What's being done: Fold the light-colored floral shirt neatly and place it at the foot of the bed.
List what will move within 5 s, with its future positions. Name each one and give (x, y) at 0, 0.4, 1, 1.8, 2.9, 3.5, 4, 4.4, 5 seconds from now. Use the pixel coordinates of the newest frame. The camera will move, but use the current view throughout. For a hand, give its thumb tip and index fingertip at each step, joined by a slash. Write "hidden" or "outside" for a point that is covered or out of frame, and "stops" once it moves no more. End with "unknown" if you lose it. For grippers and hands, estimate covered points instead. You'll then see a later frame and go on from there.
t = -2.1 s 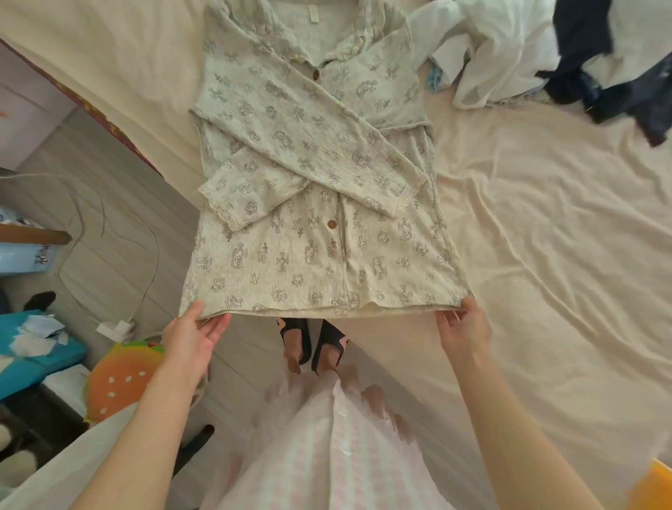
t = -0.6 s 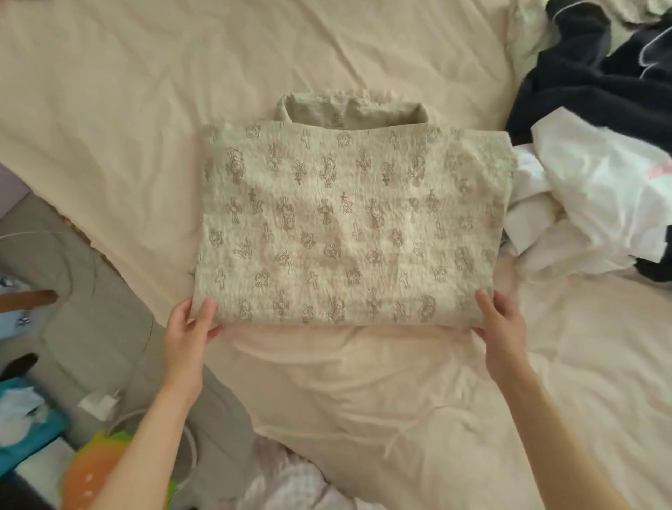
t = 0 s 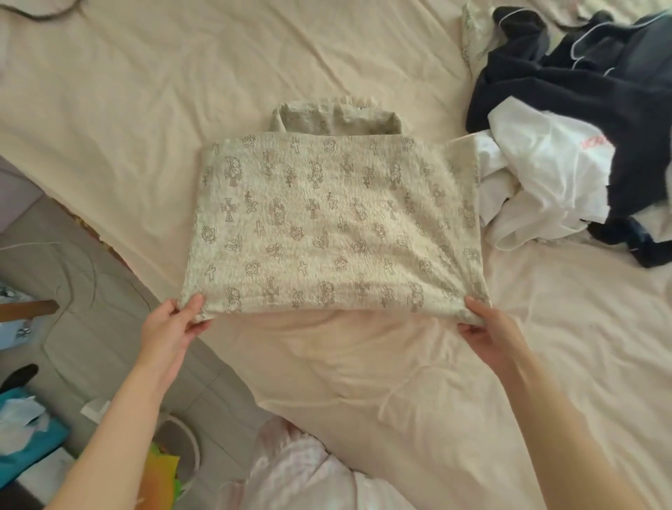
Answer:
light floral button-up shirt: (338, 219) (340, 271) (339, 266) (344, 246) (343, 251) (356, 267) (416, 262) (420, 264) (412, 257)
left hand: (200, 298)/(195, 309) (217, 300)/(208, 300) (205, 179)/(210, 178) (307, 255)/(304, 219) (255, 309)/(255, 320) (240, 321)/(262, 328) (450, 352)/(453, 311) (363, 347)/(391, 314) (352, 342)/(376, 304)
right hand: (460, 302)/(461, 298) (470, 306)/(470, 311) (479, 220)/(485, 219) (377, 254)/(385, 228) (333, 340)/(335, 305) (409, 346)/(399, 328) (479, 305)/(455, 311) (474, 318)/(471, 311) (447, 325)/(445, 319)

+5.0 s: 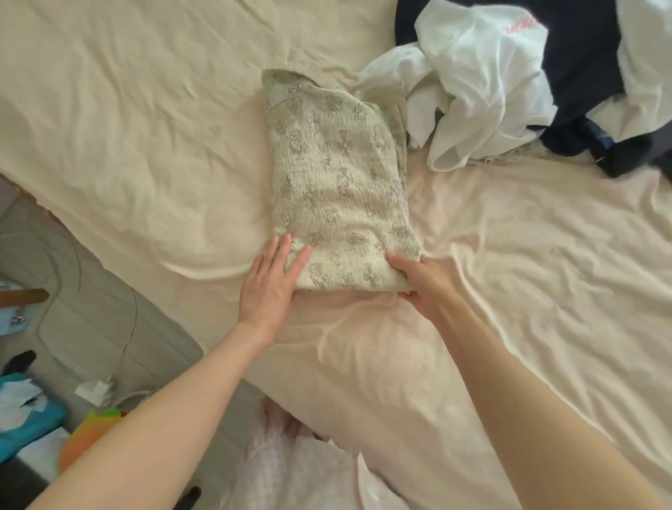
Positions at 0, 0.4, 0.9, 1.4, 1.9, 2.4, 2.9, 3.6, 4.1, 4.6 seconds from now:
light floral button-up shirt: (341, 187) (341, 259) (337, 234) (334, 211) (340, 220) (341, 217) (338, 219) (353, 360) outside outside
left hand: (284, 282)/(303, 239) (264, 378)/(289, 332) (265, 222)/(253, 205) (289, 184)/(274, 185) (329, 213)/(330, 181) (320, 205)/(322, 167) (293, 202)/(278, 196) (263, 319)/(251, 282) outside outside
right hand: (385, 257)/(387, 254) (394, 339)/(395, 338) (431, 220)/(415, 233) (344, 227)/(347, 194) (353, 217)/(362, 188) (356, 214)/(368, 182) (389, 221)/(390, 221) (453, 385)/(447, 344) outside outside

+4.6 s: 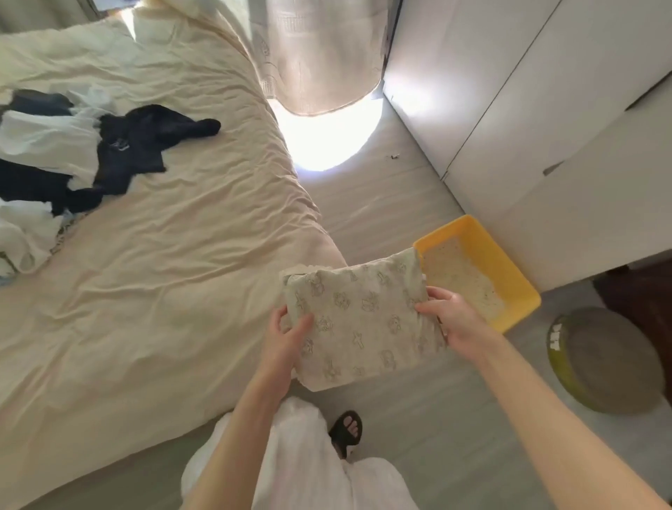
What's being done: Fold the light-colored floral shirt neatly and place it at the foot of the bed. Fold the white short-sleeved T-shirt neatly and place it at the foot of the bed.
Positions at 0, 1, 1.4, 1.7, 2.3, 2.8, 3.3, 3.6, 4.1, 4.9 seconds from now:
light floral button-up shirt: (362, 319) (361, 122) (310, 119) (256, 145) (245, 180) stops
left hand: (311, 313)/(299, 304) (334, 119)/(320, 126) (300, 128)/(290, 137) (248, 157)/(241, 170) (236, 192)/(235, 210) (282, 144)/(264, 160) (373, 224)/(353, 260) (392, 319)/(371, 354) (207, 467)/(169, 492) outside
right hand: (413, 306)/(408, 291) (385, 87)/(375, 88) (316, 77)/(305, 84) (253, 108)/(242, 112) (233, 147)/(231, 150) (270, 129)/(247, 138) (335, 202)/(302, 219) (341, 277)/(304, 289) (199, 390)/(158, 389) outside

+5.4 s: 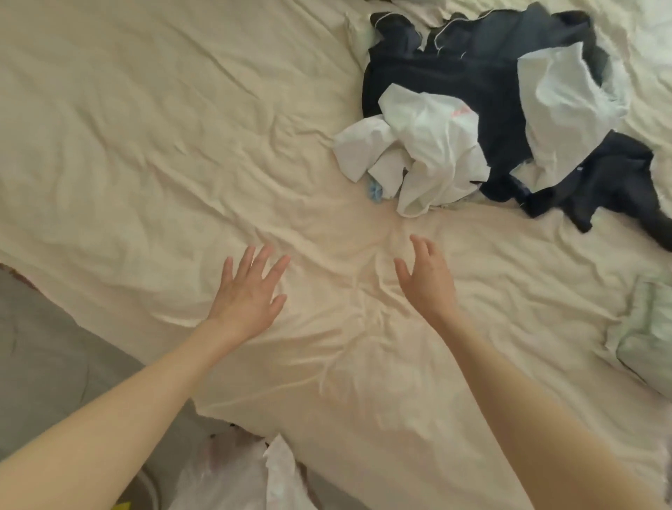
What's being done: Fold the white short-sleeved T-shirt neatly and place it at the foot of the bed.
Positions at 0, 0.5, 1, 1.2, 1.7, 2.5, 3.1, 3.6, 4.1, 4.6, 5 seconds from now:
white T-shirt with pink lettering: (420, 147) (422, 142) (314, 207) (282, 225) (225, 239) outside hidden hidden hidden (157, 266) (218, 239)
left hand: (284, 289)/(282, 247) (265, 274)/(263, 243) (250, 295)/(270, 248) (225, 342)/(232, 322) (111, 351)/(111, 342) unknown
right hand: (400, 257)/(413, 234) (398, 207)/(396, 212) (257, 287)/(254, 289) (225, 334)/(222, 330) (225, 249)/(225, 240) outside unknown

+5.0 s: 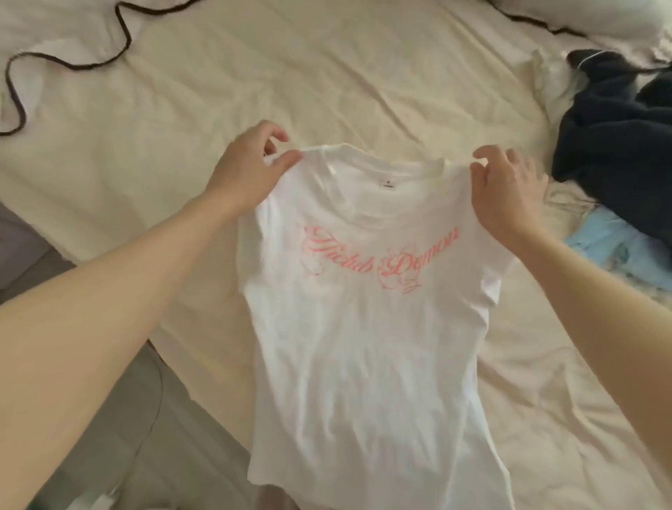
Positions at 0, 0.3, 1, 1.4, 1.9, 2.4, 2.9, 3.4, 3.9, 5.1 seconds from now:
white T-shirt with pink lettering: (370, 321) (373, 322) (365, 313) (364, 309) (368, 313) (369, 337) (370, 328) (377, 323) (369, 321) (358, 318)
left hand: (298, 148)/(285, 141) (241, 203)/(249, 193) (211, 193)/(208, 205) (225, 205)/(232, 212) (241, 268)/(241, 261) (341, 309)/(345, 272) (381, 294)/(384, 257) stops
right hand: (480, 158)/(482, 154) (358, 248)/(376, 215) (331, 290)/(347, 259) (332, 289)/(349, 256) (331, 288)/(348, 256) (387, 290)/(381, 265) (488, 267)/(473, 271) (571, 255)/(550, 249) (518, 272)/(517, 250) (545, 274)/(516, 288)

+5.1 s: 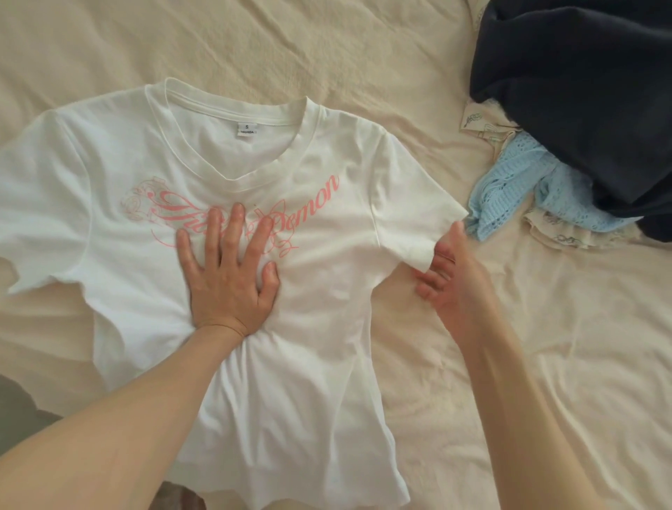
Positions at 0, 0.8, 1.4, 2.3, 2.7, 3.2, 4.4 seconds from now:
white T-shirt with pink lettering: (233, 294) (233, 298) (246, 313) (247, 368) (252, 370) (250, 368) (246, 358)
left hand: (266, 259)/(263, 213) (264, 258)/(263, 215) (107, 433)/(83, 398) outside outside (45, 478)/(59, 456) (110, 361)/(99, 329)
right hand: (450, 223)/(422, 240) (437, 265)/(432, 282) (389, 431)/(383, 449) (438, 494)/outside (403, 500)/outside (391, 440)/(398, 416) (68, 210)/(126, 177)

